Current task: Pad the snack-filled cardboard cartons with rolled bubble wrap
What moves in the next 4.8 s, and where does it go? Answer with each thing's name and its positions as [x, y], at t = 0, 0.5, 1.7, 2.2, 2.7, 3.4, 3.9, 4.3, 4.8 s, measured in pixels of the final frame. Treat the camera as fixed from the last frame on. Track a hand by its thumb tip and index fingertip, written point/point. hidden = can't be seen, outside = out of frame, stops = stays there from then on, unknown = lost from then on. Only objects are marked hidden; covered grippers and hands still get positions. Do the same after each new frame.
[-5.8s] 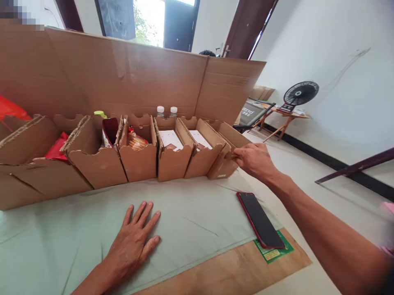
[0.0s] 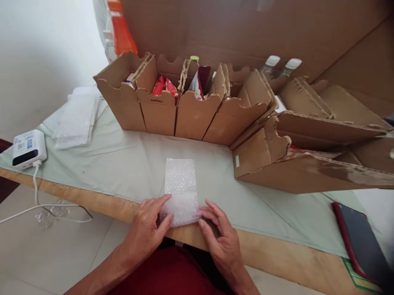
cardboard carton with red snack packets: [315, 156] [315, 156] [315, 156] [315, 156] [315, 156] [338, 170] [323, 162] [320, 167] [300, 150]
short bubble wrap sheet: [181, 193] [182, 189] [179, 189] [184, 200] [272, 227] [315, 163] [306, 164] [281, 171] [254, 179]
left hand: [168, 213]/[172, 197] [172, 204]/[177, 184] [169, 187]/[171, 180] [182, 207]/[186, 198] [233, 207]/[242, 183] [283, 183]/[309, 180] [271, 188]/[284, 151] unknown
right hand: [205, 220]/[206, 202] [195, 227]/[185, 213] [188, 205]/[182, 197] [195, 214]/[191, 205] [281, 227]/[278, 220] [311, 165]/[306, 166] outside [366, 191]/[361, 182] [320, 192]/[316, 186]

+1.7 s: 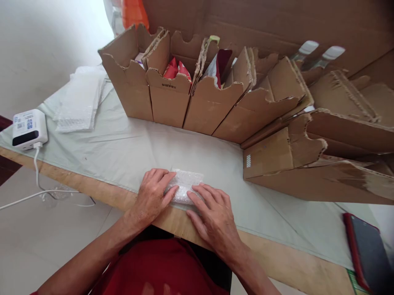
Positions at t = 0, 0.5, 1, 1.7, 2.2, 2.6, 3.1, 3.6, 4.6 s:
cardboard carton with red snack packets: [321, 160] [321, 160] [321, 160] [370, 182] [357, 172] [344, 175] [329, 155] [283, 175] outside
short bubble wrap sheet: [185, 186] [190, 199] [296, 244] [350, 173] [338, 173] [306, 178] [272, 184] [243, 190] hidden
left hand: [174, 183]/[176, 175] [187, 205]/[192, 196] [247, 213]/[260, 188] [304, 190]/[337, 191] [289, 195]/[316, 156] unknown
right hand: [193, 203]/[187, 194] [201, 214]/[197, 203] [301, 241]/[299, 234] [340, 174]/[335, 175] outside outside/[392, 197] [352, 207]/[344, 198] [353, 214]/[340, 187] [382, 245]/outside

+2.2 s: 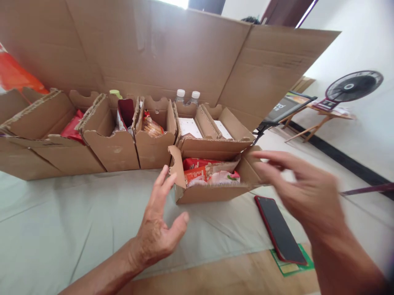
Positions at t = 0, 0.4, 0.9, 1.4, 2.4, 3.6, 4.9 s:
cardboard carton with red snack packets: [214, 174] [220, 175] [184, 172] [174, 195] [267, 189] [250, 139] [250, 139]
cardboard carton with white box: [225, 125] [225, 125] [225, 125] [225, 125] [225, 125] [223, 142] [190, 208]
short bubble wrap sheet: [197, 182] [182, 194] [163, 210] [143, 226] hidden hidden hidden
right hand: [249, 167]/[247, 158] [243, 190]/[246, 180] [207, 209]/[211, 199] [213, 212]/[210, 189] [258, 217]/[267, 208] [235, 153]/[231, 143] [232, 219]/[216, 207]

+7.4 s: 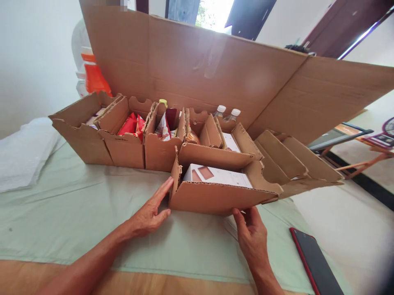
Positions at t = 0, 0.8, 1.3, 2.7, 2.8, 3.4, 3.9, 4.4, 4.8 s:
long bubble wrap sheet: hidden outside outside [99, 271] [112, 252] [120, 231] [110, 238] [116, 227] [109, 240]
left hand: [168, 211]/[171, 181] [67, 219]/[77, 201] [65, 225]/[65, 209] [127, 199]/[134, 185] [127, 199]/[133, 182] [104, 255]/[113, 225] [97, 287]/[115, 258] [109, 247]/[116, 229] [106, 258]/[120, 237]
right hand: [233, 207]/[234, 205] [116, 219]/[105, 217] [26, 173]/[20, 175] unknown

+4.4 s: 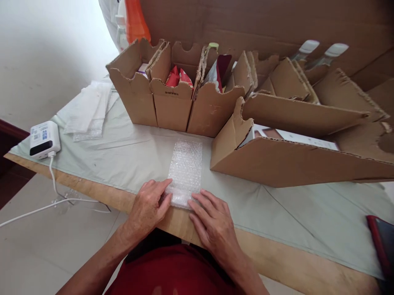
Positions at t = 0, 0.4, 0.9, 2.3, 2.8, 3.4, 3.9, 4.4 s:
cardboard carton with white box: [295, 146] [295, 146] [295, 146] [295, 146] [315, 151] [305, 142] [295, 147] [305, 149]
long bubble wrap sheet: [185, 175] [185, 185] [186, 190] [302, 223] [286, 132] [256, 132] [251, 137] [246, 141]
left hand: [168, 192]/[172, 181] [168, 199]/[178, 187] [171, 205]/[180, 191] [231, 181]/[240, 147] [252, 158]/[267, 152] [244, 168]/[248, 134] [237, 167]/[234, 140] [237, 167]/[229, 143]
right hand: [197, 212]/[189, 204] [203, 209]/[196, 199] [199, 210]/[192, 201] [344, 239]/[330, 211] [311, 114]/[298, 121] [252, 131]/[245, 135] [247, 131]/[249, 141] unknown

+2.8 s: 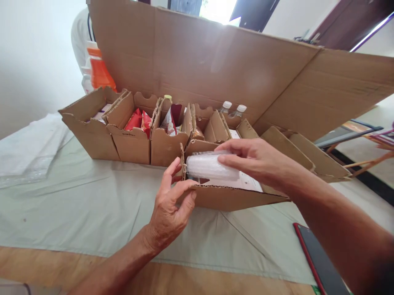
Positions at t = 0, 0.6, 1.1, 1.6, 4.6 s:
cardboard carton with white box: [231, 180] [216, 178] [219, 178] [228, 177] [274, 193]
long bubble wrap sheet: [212, 166] [197, 166] [195, 169] [192, 172] [260, 205]
left hand: [191, 190]/[199, 185] [186, 201]/[181, 173] [186, 197]/[182, 173] [188, 196]/[180, 174] outside/[280, 252]
right hand: [219, 156]/[217, 159] [189, 167]/[187, 169] [188, 166]/[191, 174] unknown

